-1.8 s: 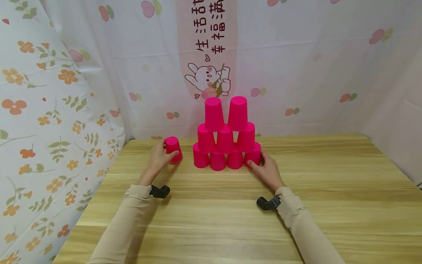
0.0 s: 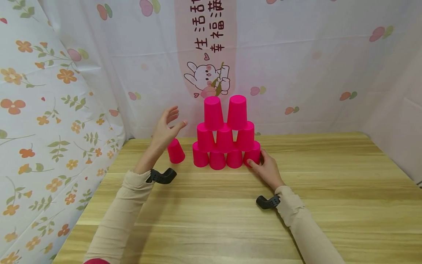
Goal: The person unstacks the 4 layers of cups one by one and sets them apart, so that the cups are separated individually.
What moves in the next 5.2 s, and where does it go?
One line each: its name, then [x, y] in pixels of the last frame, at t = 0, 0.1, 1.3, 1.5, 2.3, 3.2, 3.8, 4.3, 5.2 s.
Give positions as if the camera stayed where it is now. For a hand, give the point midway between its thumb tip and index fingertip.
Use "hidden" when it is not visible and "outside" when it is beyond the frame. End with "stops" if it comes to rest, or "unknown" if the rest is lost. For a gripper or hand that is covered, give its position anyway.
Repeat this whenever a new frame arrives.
pink plastic cup: [214, 113] [214, 113] [215, 112] [216, 112] [204, 110] [177, 117] [161, 125] [156, 133] [151, 144]
left hand: [184, 113] [187, 111] [216, 109] [217, 108] [204, 107] [176, 113] [160, 122] [155, 130] [150, 141]

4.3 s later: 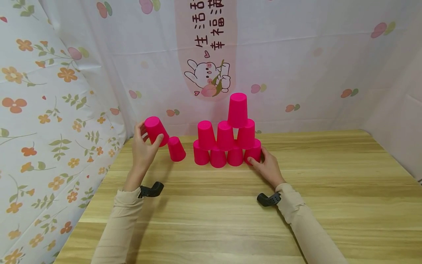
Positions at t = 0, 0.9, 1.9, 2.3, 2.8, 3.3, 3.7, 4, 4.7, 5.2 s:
pink plastic cup: [156, 131] [152, 142] [158, 151] [161, 150] [162, 148] stops
left hand: [156, 128] [151, 139] [158, 149] [160, 148] [159, 143] [159, 127] [183, 118] [199, 117] [220, 117] [224, 115]

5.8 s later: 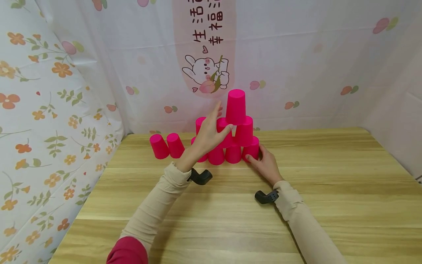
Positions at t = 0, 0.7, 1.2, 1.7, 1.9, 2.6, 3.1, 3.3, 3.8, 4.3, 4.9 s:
pink plastic cup: [236, 107] [236, 107] [237, 107] [236, 106] [234, 107] [220, 108] [180, 113] [163, 118] [135, 137] [135, 146] [138, 149]
left hand: [229, 115] [232, 116] [236, 113] [236, 112] [235, 113] [219, 115] [183, 120] [166, 126] [139, 142] [137, 150] [138, 154]

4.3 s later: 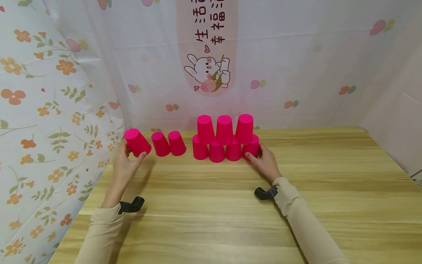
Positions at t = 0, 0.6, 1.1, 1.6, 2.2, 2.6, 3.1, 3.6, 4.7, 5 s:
pink plastic cup: [138, 143] [140, 147] [144, 148] stops
left hand: [140, 148] [140, 152] [144, 153] [146, 154] [144, 149] [145, 135] [163, 129] [183, 127] [204, 128] [206, 128]

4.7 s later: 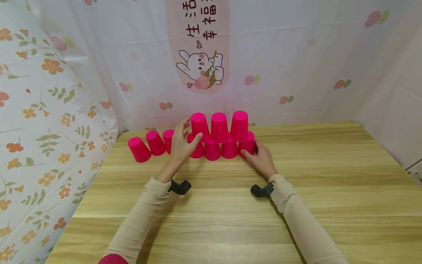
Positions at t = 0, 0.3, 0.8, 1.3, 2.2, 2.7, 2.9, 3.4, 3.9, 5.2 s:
pink plastic cup: [200, 128] [200, 127] [200, 127] [201, 127] [199, 127] [199, 129] [198, 129] [198, 131] [197, 132] [194, 135]
left hand: [198, 126] [200, 126] [201, 126] [202, 125] [200, 126] [200, 128] [199, 128] [198, 130] [198, 131] [195, 134]

